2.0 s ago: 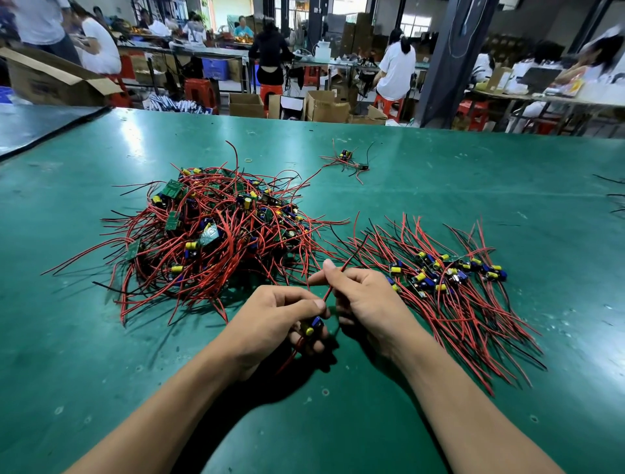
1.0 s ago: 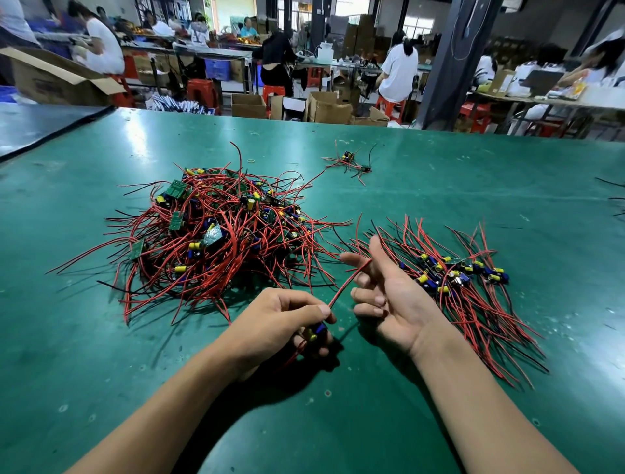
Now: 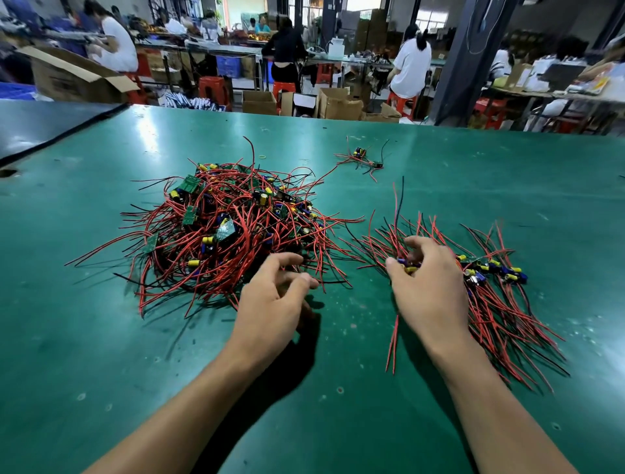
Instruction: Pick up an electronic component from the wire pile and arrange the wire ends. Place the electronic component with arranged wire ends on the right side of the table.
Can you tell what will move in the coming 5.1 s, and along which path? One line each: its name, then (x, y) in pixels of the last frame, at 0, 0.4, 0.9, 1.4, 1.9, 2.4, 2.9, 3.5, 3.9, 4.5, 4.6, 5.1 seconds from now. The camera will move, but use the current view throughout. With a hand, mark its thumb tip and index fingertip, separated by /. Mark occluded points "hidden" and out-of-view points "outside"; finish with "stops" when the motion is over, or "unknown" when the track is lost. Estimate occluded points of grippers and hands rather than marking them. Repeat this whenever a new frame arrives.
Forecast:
small circuit board with red and black wires: hidden hidden hidden hidden hidden (331, 270) (396, 263) (349, 306) (339, 308) (330, 324) stops
left hand: (305, 275)/(306, 262) (298, 268)/(278, 227) (296, 270)/(277, 226) (298, 269)/(297, 276) (326, 281)/(333, 278) (275, 247)/(286, 251) (283, 251)/(289, 262) (355, 301)/(340, 300) (355, 313)/(345, 300) (340, 293)/(347, 300) (338, 292)/(343, 300) (339, 294)/(349, 300)
right hand: (391, 258)/(407, 239) (339, 283)/(343, 285) (349, 272)/(349, 279) (329, 282)/(327, 281) (325, 300)/(307, 279) (356, 247)/(344, 253) (410, 233)/(418, 248) (330, 259)/(327, 279) (341, 251)/(325, 276) (326, 269)/(326, 287) (323, 274)/(324, 293) (323, 269)/(303, 278)

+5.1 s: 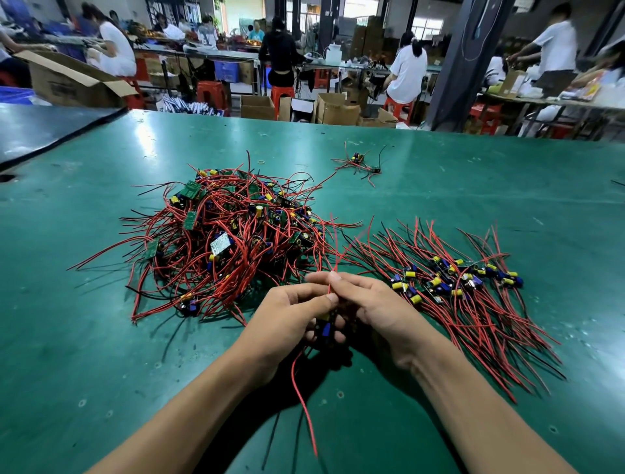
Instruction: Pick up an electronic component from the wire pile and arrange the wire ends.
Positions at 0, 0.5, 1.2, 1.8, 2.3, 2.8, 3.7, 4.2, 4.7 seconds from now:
small circuit board with red and black wires: (325, 326) (324, 336) (328, 341) (319, 336) (319, 337) (315, 336) (305, 331) (310, 287) (334, 263)
left hand: (338, 300)/(348, 306) (339, 310)/(347, 324) (344, 305)/(354, 316) (340, 303)/(342, 323) (343, 305)/(348, 323) (338, 303)/(345, 321) (331, 295)/(337, 313) (296, 252)/(304, 264) (305, 252)/(313, 258)
right hand: (322, 275)/(302, 284) (321, 270)/(305, 295) (357, 248)/(327, 272) (348, 253)/(326, 280) (374, 246)/(340, 259) (333, 260)/(313, 291) (376, 240)/(336, 268) (299, 311)/(316, 313) (336, 250)/(329, 280)

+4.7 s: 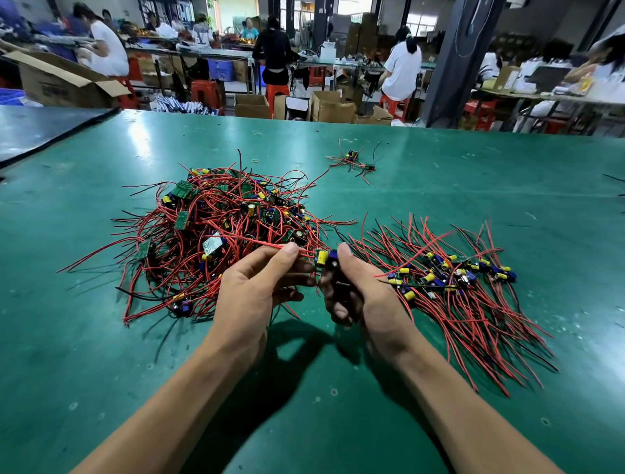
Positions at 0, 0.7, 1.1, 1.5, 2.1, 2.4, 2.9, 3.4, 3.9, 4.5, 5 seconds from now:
small circuit board with red and black wires: (327, 259) (339, 293) (343, 307) (331, 319) (323, 333) (321, 340) (305, 329) (302, 329) (304, 329) (305, 301) (373, 268)
left hand: (297, 248)/(306, 254) (333, 285)/(331, 297) (345, 313)/(334, 304) (336, 293)/(343, 303) (338, 306)/(346, 316) (339, 308)/(347, 317) (330, 294)/(332, 310) (333, 299)/(332, 318) (334, 298)/(334, 316) (280, 243)/(319, 256) (293, 261)/(298, 266)
right hand: (329, 246)/(322, 276) (323, 264)/(325, 303) (333, 253)/(311, 272) (320, 256)/(293, 276) (357, 242)/(321, 262) (363, 239)/(325, 242) (325, 260)/(303, 277) (346, 255)/(336, 258) (372, 235)/(338, 261) (298, 291)/(320, 273) (364, 268)/(370, 253)

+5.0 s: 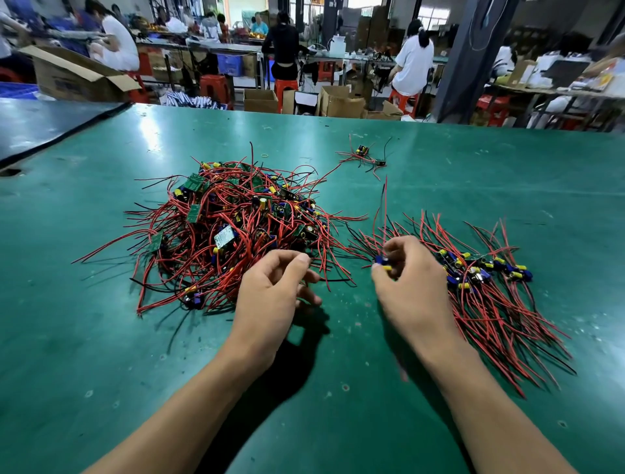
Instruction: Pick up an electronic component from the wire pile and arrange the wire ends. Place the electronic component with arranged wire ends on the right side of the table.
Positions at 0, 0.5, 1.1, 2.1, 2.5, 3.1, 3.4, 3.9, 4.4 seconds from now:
small circuit board with red and black wires: hidden hidden hidden hidden (336, 277) (415, 234) (364, 260) (330, 282) (342, 286)
left hand: (304, 257)/(309, 262) (275, 251)/(262, 219) (264, 245)/(268, 248) (338, 293)/(342, 289) (319, 276)/(314, 270) (301, 268)/(308, 260) (317, 272)/(321, 272) (334, 287)/(322, 287) (341, 297)/(329, 291)
right hand: (375, 265)/(382, 250) (335, 289)/(336, 287) (347, 283)/(347, 285) (331, 294)/(319, 259) (325, 276)/(333, 271) (417, 223)/(405, 224) (361, 250)/(351, 250) (328, 279)/(318, 269) (342, 257)/(333, 262)

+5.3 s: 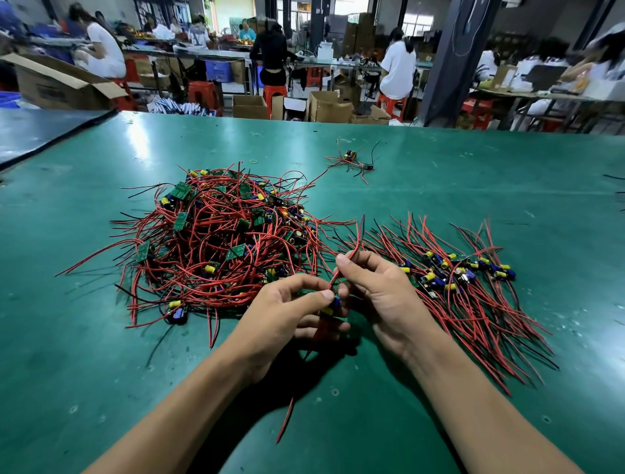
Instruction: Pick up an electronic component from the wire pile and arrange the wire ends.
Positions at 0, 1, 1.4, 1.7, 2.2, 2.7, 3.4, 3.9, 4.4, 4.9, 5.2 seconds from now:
small circuit board with red and black wires: (332, 306) (321, 329) (324, 336) (319, 331) (315, 331) (310, 329) (314, 291) (305, 260) (351, 268) (339, 307) (334, 313)
left hand: (333, 298)/(334, 296) (333, 314)/(334, 324) (337, 316)/(341, 323) (336, 301)/(343, 312) (334, 303)/(335, 320) (333, 301)/(335, 318) (312, 259)/(322, 268) (293, 248)/(301, 259) (316, 262)/(335, 282) (336, 308)/(331, 302) (329, 314)/(339, 307)
right hand: (335, 261)/(340, 265) (335, 263)/(328, 276) (372, 236)/(340, 249) (349, 243)/(320, 267) (360, 244)/(328, 275) (375, 235)/(365, 265) (319, 276)/(328, 285) (319, 266)/(325, 289) (346, 251)/(360, 276) (315, 276)/(315, 284) (318, 282)/(320, 284)

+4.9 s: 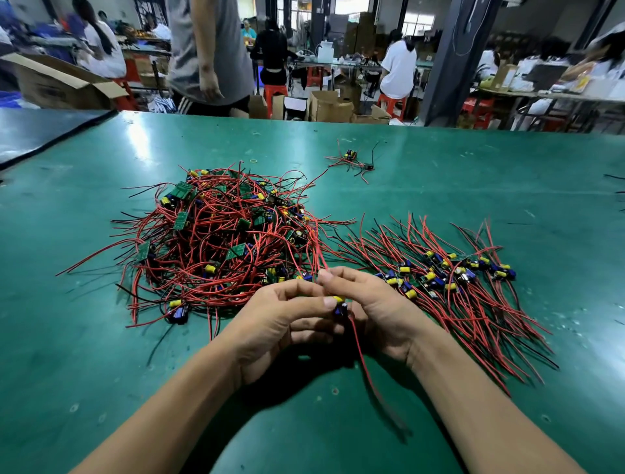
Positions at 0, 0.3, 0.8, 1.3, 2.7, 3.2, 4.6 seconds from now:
small circuit board with red and black wires: (339, 307) (334, 313) (324, 321) (315, 323) (318, 334) (331, 309) hidden
left hand: (336, 308)/(331, 302) (329, 314)/(339, 306) (333, 303)/(340, 310) (328, 297)/(333, 309) (335, 310)/(337, 320) (316, 273)/(339, 287) (317, 292)/(317, 268)
right hand: (315, 276)/(315, 284) (318, 282)/(320, 284) (322, 265)/(318, 288) (321, 263)/(306, 288) (363, 248)/(347, 265) (322, 265)/(346, 285) (327, 269)/(326, 267)

